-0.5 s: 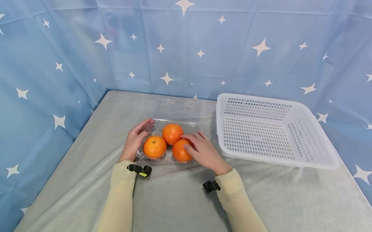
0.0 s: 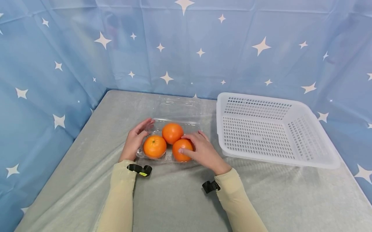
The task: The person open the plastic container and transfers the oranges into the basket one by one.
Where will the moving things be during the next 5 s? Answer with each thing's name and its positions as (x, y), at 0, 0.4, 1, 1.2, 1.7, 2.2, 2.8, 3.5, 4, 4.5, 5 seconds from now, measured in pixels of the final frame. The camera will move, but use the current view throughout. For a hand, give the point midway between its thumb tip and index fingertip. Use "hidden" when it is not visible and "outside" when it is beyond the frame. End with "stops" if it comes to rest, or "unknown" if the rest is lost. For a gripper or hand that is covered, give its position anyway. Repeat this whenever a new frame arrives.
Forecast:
orange: (183, 150) (184, 149) (185, 150) (185, 150) (186, 149) (184, 150) (182, 150) (183, 149) (185, 147) (186, 145) (187, 143)

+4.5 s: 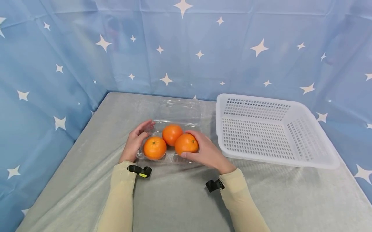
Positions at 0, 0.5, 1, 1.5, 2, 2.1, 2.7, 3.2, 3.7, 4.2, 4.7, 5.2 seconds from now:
orange: (186, 146) (187, 144) (187, 144) (187, 143) (188, 145) (187, 145) (186, 146) (192, 144) (200, 139) (210, 135) (220, 130) (231, 125)
right hand: (187, 143) (188, 141) (188, 141) (187, 142) (188, 143) (187, 144) (186, 147) (191, 146) (200, 141) (210, 136) (220, 131) (229, 125)

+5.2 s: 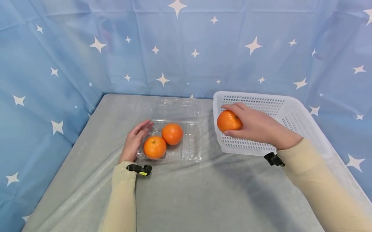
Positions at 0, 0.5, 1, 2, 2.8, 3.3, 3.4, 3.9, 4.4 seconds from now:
orange: (229, 122) (243, 116) (249, 114) (264, 116) (275, 120) (273, 119) stops
right hand: (228, 122) (243, 117) (249, 114) (263, 114) (276, 118) (274, 116) (273, 116) (273, 119) (271, 118)

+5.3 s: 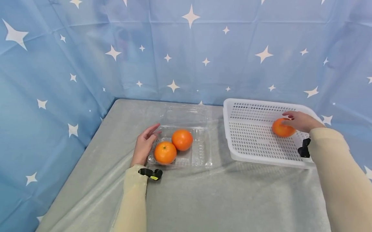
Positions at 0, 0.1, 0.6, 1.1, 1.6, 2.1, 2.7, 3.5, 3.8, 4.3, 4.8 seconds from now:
right hand: (285, 120) (285, 118) (281, 109) (276, 95) (261, 100) (250, 110) (229, 120) (207, 128) (197, 132) (191, 137) (186, 143)

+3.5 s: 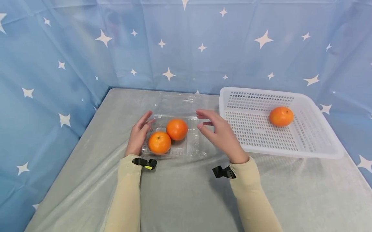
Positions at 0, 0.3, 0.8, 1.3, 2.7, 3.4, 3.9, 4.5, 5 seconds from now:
orange: (177, 130) (177, 130) (177, 130) (177, 131) (180, 136) stops
right hand: (201, 119) (191, 123) (185, 128) (180, 134) (182, 134) (180, 137) stops

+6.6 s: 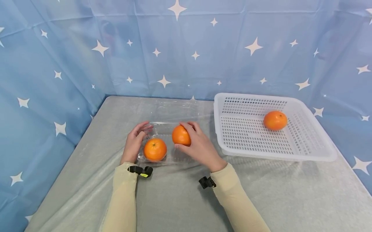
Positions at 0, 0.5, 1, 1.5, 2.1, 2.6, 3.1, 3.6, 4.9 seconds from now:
orange: (182, 136) (186, 133) (191, 130) (197, 127) (207, 124) (209, 124) (212, 123) (222, 122) (245, 115)
right hand: (181, 135) (186, 131) (190, 128) (198, 123) (208, 119) (210, 121) (213, 121) (221, 120) (244, 118)

